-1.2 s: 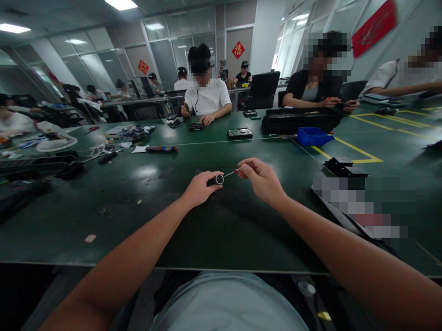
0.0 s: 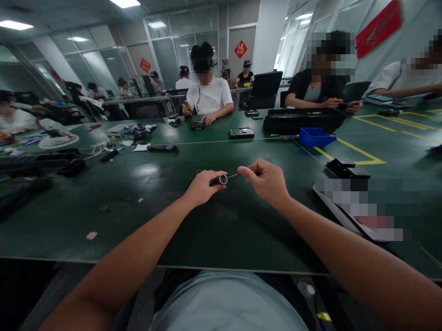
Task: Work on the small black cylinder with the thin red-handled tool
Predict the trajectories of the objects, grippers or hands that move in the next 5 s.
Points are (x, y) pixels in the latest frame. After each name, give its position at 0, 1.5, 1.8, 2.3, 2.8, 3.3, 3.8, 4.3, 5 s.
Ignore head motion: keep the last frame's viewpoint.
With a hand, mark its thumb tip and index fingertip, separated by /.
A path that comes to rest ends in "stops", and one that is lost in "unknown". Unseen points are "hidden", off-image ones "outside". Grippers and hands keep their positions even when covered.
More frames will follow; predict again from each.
thin red-handled screwdriver: (238, 174) (238, 174) (240, 171) (246, 168) (240, 171) (238, 172) (239, 173) (246, 169) (249, 161)
right hand: (238, 168)/(248, 177) (243, 168)/(237, 166) (246, 161)/(242, 166) (253, 157)/(249, 164) (245, 161)/(245, 168) (242, 170)/(239, 169) (244, 167)/(238, 165) (251, 156)/(249, 165) (256, 156)/(254, 157)

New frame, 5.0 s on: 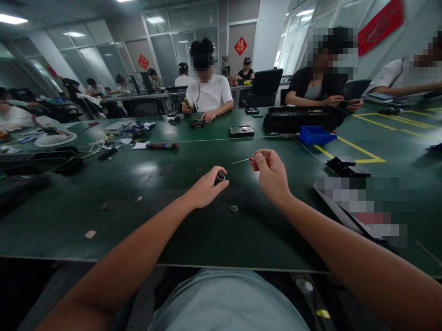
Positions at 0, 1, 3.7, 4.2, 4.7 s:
small black cylinder with silver rim: (219, 178) (217, 180) hidden hidden (43, 187)
thin red-handled screwdriver: (249, 159) (247, 162) (243, 168) stops
right hand: (257, 154)/(254, 155) (254, 156)/(251, 158) (248, 159)/(246, 164) stops

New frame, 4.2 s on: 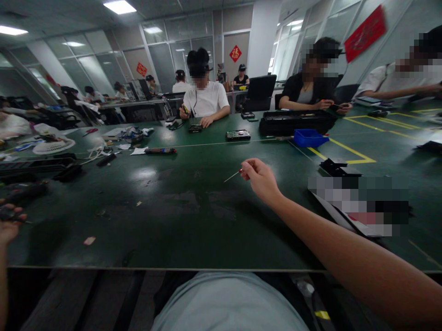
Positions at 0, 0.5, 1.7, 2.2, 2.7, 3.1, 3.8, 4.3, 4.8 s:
small black cylinder with silver rim: hidden (42, 194) (221, 187) (217, 183) (214, 181) (214, 181) stops
right hand: (243, 163)/(242, 168) (242, 164)/(241, 168) (241, 163)/(244, 173) (242, 164)/(241, 167) (237, 166)/(243, 175) (238, 171)/(236, 171) (241, 167)/(238, 165) (246, 160)/(244, 168) (246, 161)/(243, 167)

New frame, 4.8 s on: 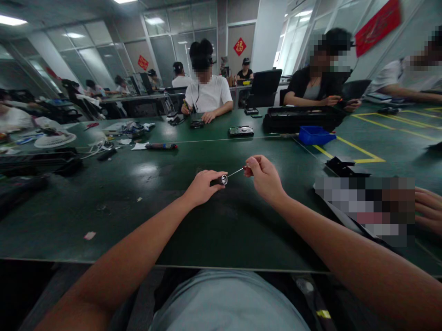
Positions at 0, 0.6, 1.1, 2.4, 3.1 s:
small black cylinder with silver rim: (219, 180) (218, 182) (219, 183) (227, 183) (152, 169)
left hand: (223, 186)/(228, 174) (223, 187)/(227, 176) (223, 190)/(228, 178) (231, 189)/(229, 186) (159, 155)/(158, 162)
right hand: (250, 158)/(247, 164) (243, 164)/(242, 167) (241, 167)/(239, 169) (247, 162)/(244, 165) (245, 163)/(243, 167)

